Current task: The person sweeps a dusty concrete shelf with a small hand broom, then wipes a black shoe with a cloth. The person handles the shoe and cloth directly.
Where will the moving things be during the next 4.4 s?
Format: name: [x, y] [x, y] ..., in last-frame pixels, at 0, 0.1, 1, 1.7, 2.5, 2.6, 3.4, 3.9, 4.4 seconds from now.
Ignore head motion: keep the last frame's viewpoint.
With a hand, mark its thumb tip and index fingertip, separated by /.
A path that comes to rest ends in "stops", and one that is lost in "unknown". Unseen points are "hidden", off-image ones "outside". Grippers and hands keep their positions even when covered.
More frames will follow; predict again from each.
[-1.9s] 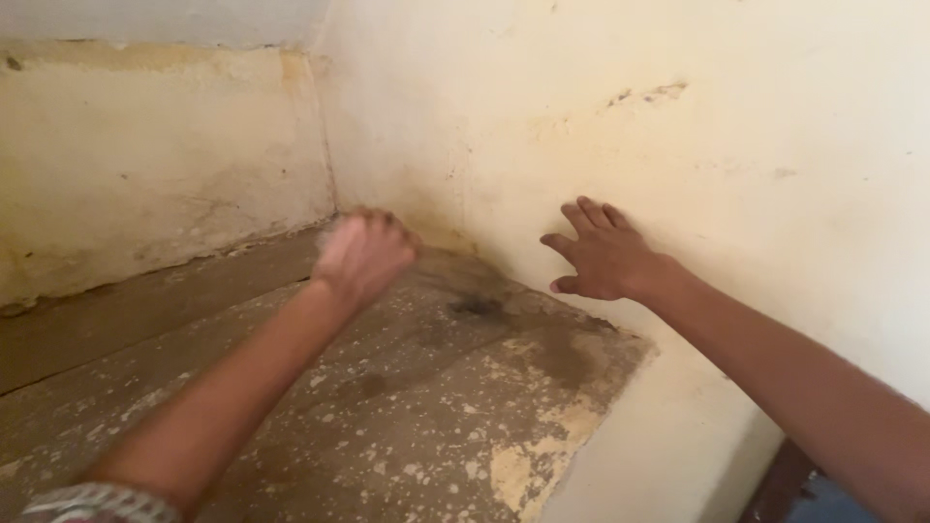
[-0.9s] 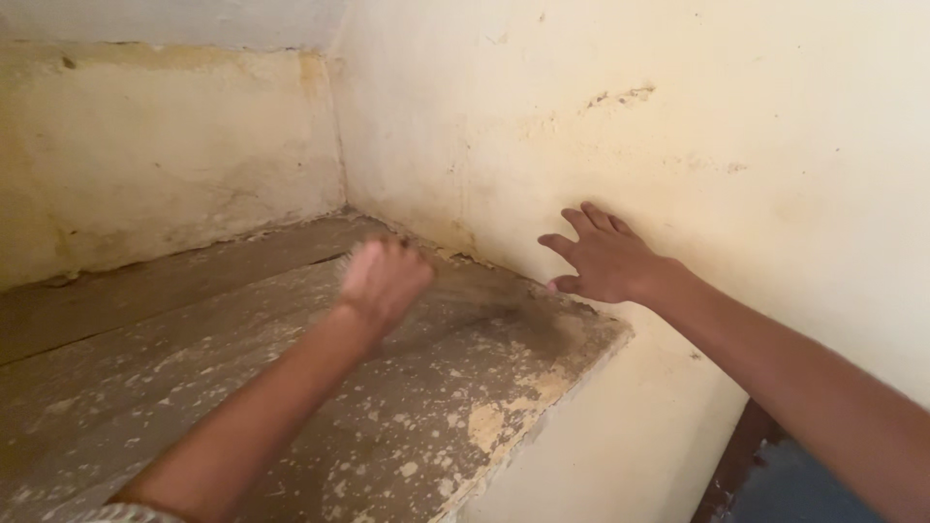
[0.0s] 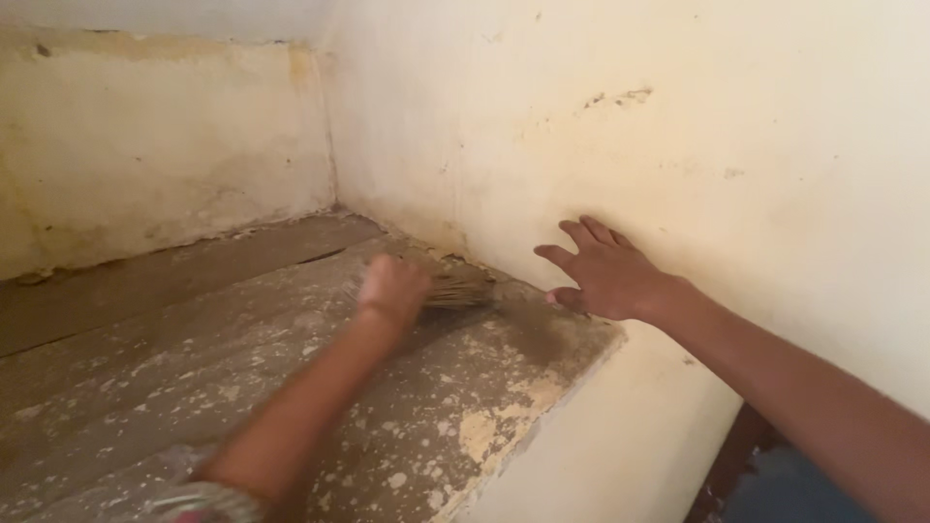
small straw hand broom: [433, 286] [419, 273] [473, 281] [487, 303] [428, 285] [447, 324] [408, 274] [529, 299] [576, 399]
left hand: [408, 300]/[399, 300] [397, 282]/[389, 283] [455, 288]/[445, 268] [454, 317]/[442, 316] [407, 297]/[396, 311] [428, 333]/[421, 331] [440, 375]/[413, 344] [549, 406]/[541, 364] [446, 424]/[438, 384]
right hand: [550, 299]/[541, 250] [553, 289]/[543, 240] [549, 282]/[542, 237] [582, 296]/[572, 250] [580, 320]/[562, 268] [579, 324]/[562, 271] [574, 335]/[566, 294] [510, 346]/[502, 352] [597, 407]/[590, 434]

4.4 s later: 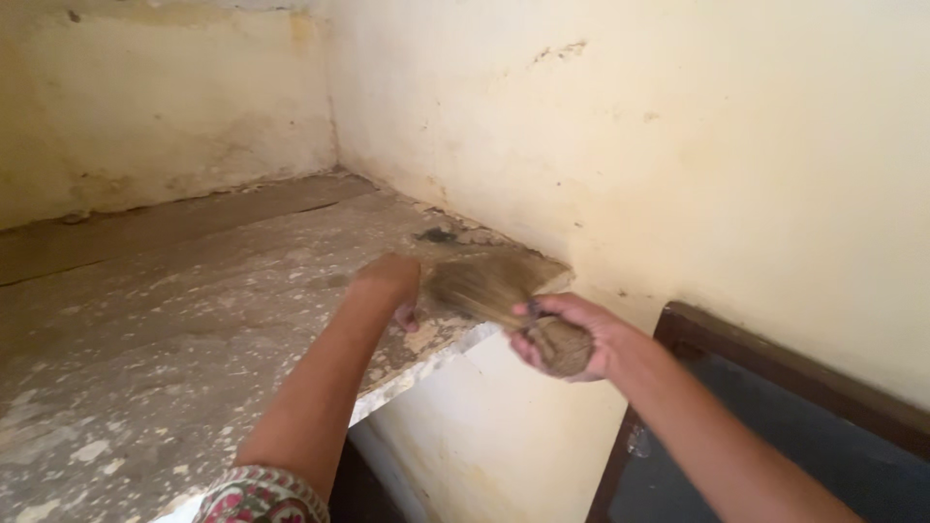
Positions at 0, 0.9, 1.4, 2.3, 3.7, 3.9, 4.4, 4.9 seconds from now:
small straw hand broom: [501, 302] [503, 292] [481, 273] [501, 283] [498, 337] [568, 332] [516, 270] [510, 274]
left hand: [404, 326]/[401, 298] [405, 314]/[402, 296] [406, 308]/[402, 301] [404, 329]/[401, 304] [413, 321]/[413, 313] [410, 329]/[407, 310] [407, 312]/[406, 308] [401, 338]/[395, 306]
right hand: [517, 308]/[512, 330] [514, 289]/[508, 289] [487, 259]/[467, 271] [498, 272]/[492, 275] [505, 336]/[490, 356] [568, 324]/[563, 333] [514, 273]/[499, 281] [491, 252]/[471, 244]

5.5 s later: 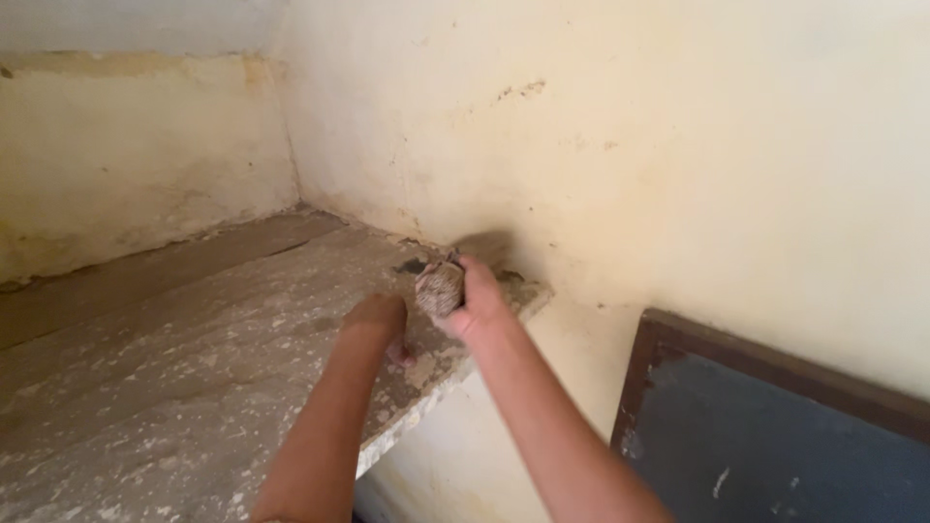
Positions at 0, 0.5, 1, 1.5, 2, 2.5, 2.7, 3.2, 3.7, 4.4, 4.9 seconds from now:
small straw hand broom: [455, 273] [470, 323] [566, 388] [602, 397] [503, 281] [358, 317] [379, 345] [258, 351] outside outside [276, 279]
left hand: [403, 370]/[391, 338] [407, 365]/[393, 330] [408, 365]/[398, 339] [401, 350]/[397, 335] [302, 330]/[318, 305] [1, 404]/[42, 371] outside outside outside outside [66, 415]/[63, 384]
right hand: [461, 260]/[452, 263] [492, 305]/[477, 312] [559, 410]/[557, 416] [618, 441]/[630, 422] [549, 331]/[563, 307] [434, 347]/[425, 320] [428, 366]/[426, 356] [302, 370]/[307, 356] [106, 451]/[56, 433] [258, 505]/[172, 515] [270, 371]/[279, 340]

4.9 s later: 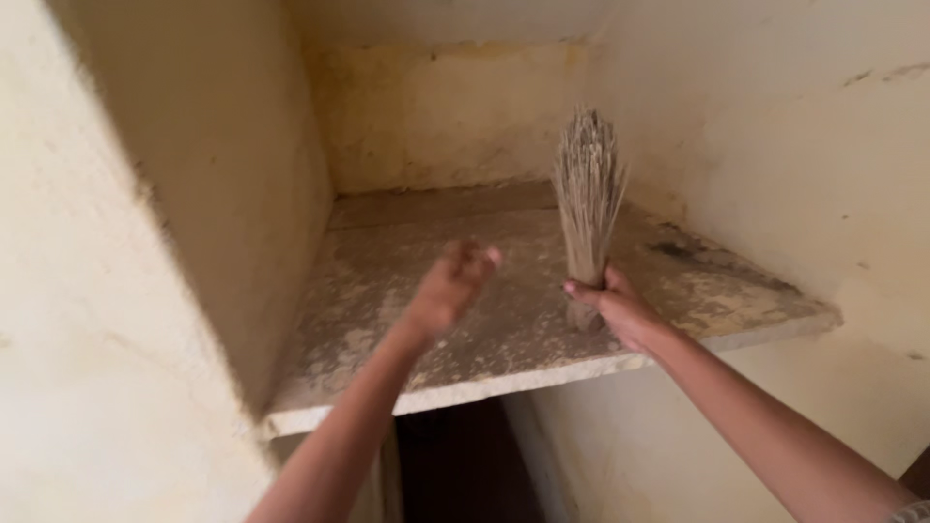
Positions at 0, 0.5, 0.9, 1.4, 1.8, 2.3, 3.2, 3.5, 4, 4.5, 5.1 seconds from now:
small straw hand broom: [589, 221] [588, 196] [560, 182] [636, 212] [646, 184] [656, 188] [711, 241] [734, 248] [719, 232] [728, 232] [695, 279]
left hand: [497, 252]/[473, 244] [596, 273]/[585, 259] [535, 221]/[517, 211] [624, 215]/[621, 216] [625, 186]/[620, 187] [636, 187]/[631, 189] [679, 247]/[675, 241] [689, 242]/[699, 225] [691, 223]/[688, 220] [707, 237]/[703, 233] [672, 270]/[663, 266]
right hand: [567, 285]/[573, 268] [607, 251]/[586, 253] [732, 207]/[718, 180] [794, 191]/[787, 126] [793, 202]/[784, 139] [792, 207]/[785, 143] [798, 226]/[805, 189] [817, 240]/[819, 199] [864, 259]/[863, 217] [874, 274]/[873, 229] [870, 250]/[872, 202]

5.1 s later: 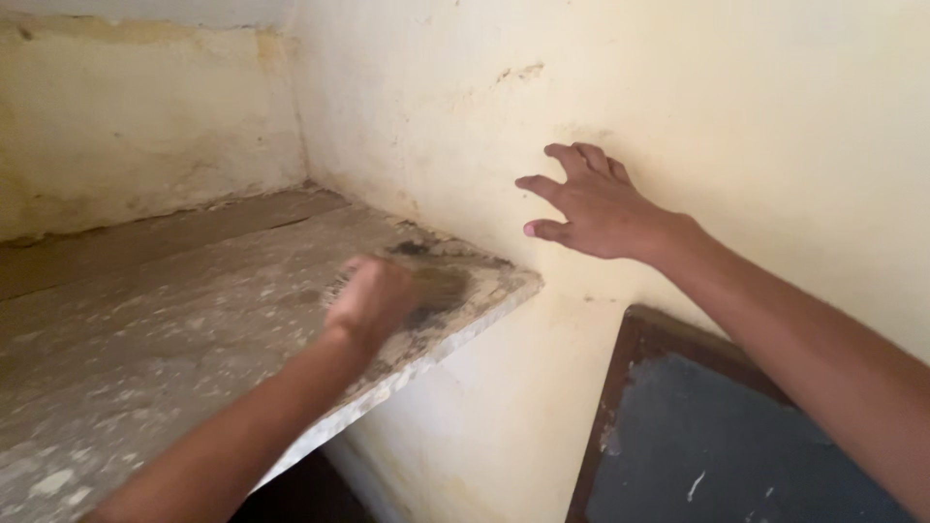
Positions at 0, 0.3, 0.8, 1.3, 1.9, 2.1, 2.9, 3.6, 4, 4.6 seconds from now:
small straw hand broom: [410, 288] [389, 245] [399, 235] [418, 231] [407, 223] [421, 242] [465, 235] [472, 248] [527, 282] [468, 223]
left hand: [385, 284]/[375, 282] [354, 257]/[344, 264] [375, 235]/[374, 231] [405, 234]/[399, 222] [381, 218]/[378, 212] [390, 237]/[382, 238] [423, 235]/[421, 237] [444, 259]/[429, 250] [479, 279]/[473, 279] [424, 224]/[421, 222]
right hand: [529, 232]/[523, 185] [519, 225]/[511, 176] [502, 212]/[495, 165] [499, 225]/[491, 185] [481, 216]/[471, 177] [483, 211]/[474, 172] [547, 221]/[540, 176] [594, 243]/[585, 194] [600, 250]/[590, 200] [587, 254]/[574, 205]

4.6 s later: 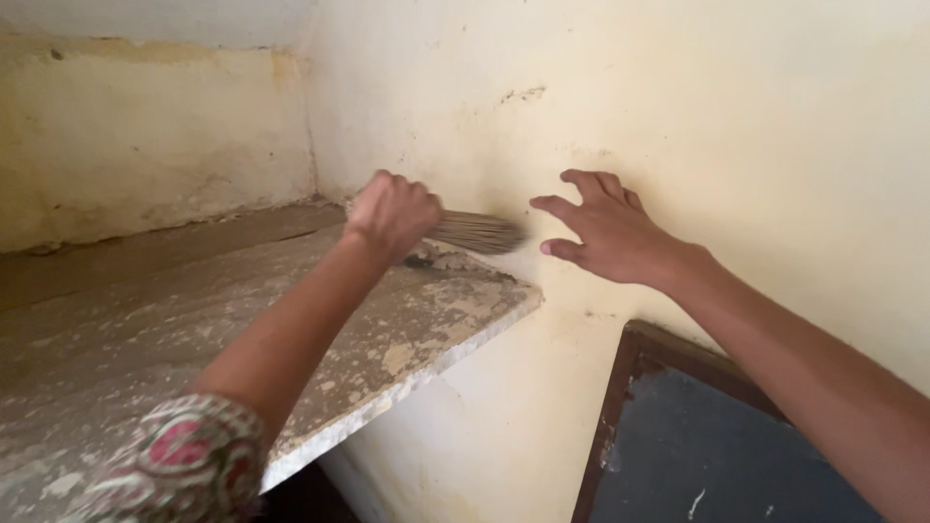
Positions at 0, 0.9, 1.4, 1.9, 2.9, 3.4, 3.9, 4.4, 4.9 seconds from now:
small straw hand broom: [442, 225] [456, 271] [469, 288] [449, 280] [457, 280] [391, 240] [413, 196] [465, 234] [451, 226]
left hand: [400, 226]/[397, 225] [429, 266]/[421, 255] [441, 297]/[432, 284] [430, 293]/[419, 276] [426, 323]/[430, 294] [423, 315]/[395, 279] [437, 251]/[428, 255] [284, 323]/[278, 305] [265, 328]/[271, 302]
right hand: [546, 251]/[535, 208] [528, 255]/[517, 212] [518, 257]/[508, 213] [510, 256]/[501, 212] [524, 215]/[524, 172] [511, 261]/[520, 224] [419, 324]/[421, 275] [489, 251]/[494, 243] [486, 219]/[488, 214]

